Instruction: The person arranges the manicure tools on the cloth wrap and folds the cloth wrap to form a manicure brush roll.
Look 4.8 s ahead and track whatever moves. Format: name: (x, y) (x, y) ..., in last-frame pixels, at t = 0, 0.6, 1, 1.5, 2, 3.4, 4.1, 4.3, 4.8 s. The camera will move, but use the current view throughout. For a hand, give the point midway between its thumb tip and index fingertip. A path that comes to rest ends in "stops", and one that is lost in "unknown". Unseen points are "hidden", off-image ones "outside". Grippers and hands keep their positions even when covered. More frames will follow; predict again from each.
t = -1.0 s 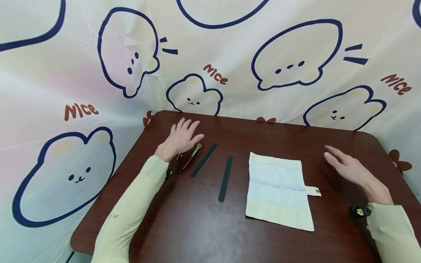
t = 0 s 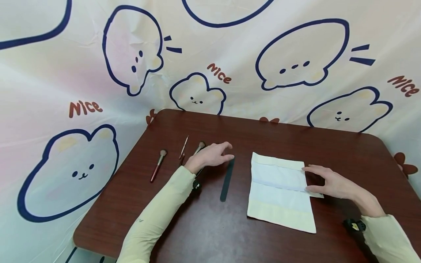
black nail file: (228, 178) (228, 178) (227, 179) (225, 177) (233, 162) (250, 149) (255, 156) (254, 155) (256, 162)
left hand: (228, 152) (228, 158) (229, 161) (228, 164) (225, 163) (244, 130) (250, 136) (250, 136) (253, 143)

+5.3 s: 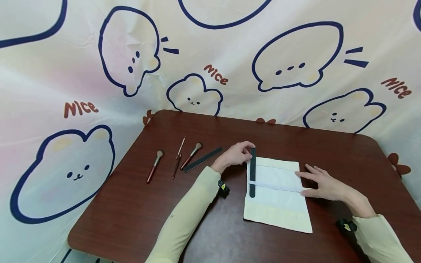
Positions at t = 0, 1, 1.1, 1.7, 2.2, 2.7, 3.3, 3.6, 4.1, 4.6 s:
black nail file: (253, 172) (254, 184) stops
black nail file: (203, 160) (203, 160) (203, 160) (203, 160) (203, 160) (203, 160) (205, 159) (205, 159) (213, 157) (232, 151)
left hand: (249, 152) (251, 164) (251, 165) (247, 161) (233, 154) (219, 146) (216, 152) (217, 153) (221, 146) (229, 129)

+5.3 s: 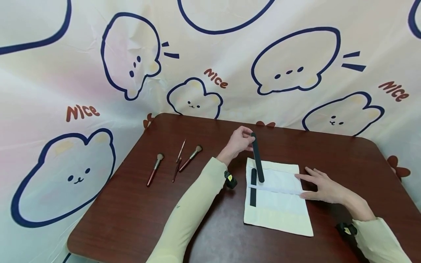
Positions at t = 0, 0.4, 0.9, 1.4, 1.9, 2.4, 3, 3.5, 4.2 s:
black nail file: (257, 157) (263, 162) (263, 165) (263, 174) (264, 186) (264, 191) stops
left hand: (249, 135) (257, 140) (258, 144) (260, 152) (260, 163) (261, 170) (257, 160) (231, 152) (206, 146)

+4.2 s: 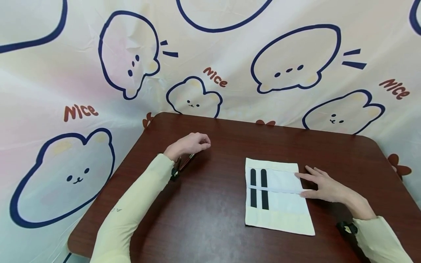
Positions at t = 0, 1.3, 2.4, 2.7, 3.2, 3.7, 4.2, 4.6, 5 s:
fluffy brush with red handle: (189, 159) (189, 159) (233, 151) (247, 153) (264, 160) (272, 166) (273, 174) (275, 182) (275, 189)
left hand: (206, 146) (197, 147) (230, 136) (242, 138) (257, 144) (267, 150) (270, 158) (270, 164) (272, 172)

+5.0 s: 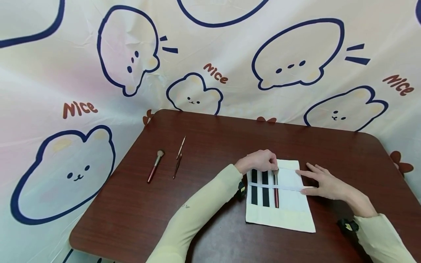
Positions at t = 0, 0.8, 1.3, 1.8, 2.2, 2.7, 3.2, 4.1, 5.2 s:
fluffy brush with red handle: (276, 187) (276, 196) stops
fluffy brush with red handle: (155, 166) (155, 166) (155, 166) (155, 166) (155, 166) (155, 166) (155, 166) (154, 166) (175, 159)
left hand: (272, 170) (274, 182) (270, 169) (252, 162) (229, 147) (202, 135) (181, 137) (162, 154) (175, 143)

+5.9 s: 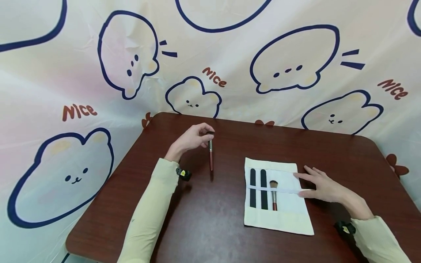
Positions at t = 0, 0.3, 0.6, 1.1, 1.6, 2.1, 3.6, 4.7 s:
fluffy brush with red handle: (211, 152) (225, 152) (236, 154) (252, 158) (268, 162) (276, 167) (283, 190) (284, 199)
left hand: (209, 135) (223, 134) (235, 139) (250, 142) (263, 145) (272, 151) (280, 173) (280, 183)

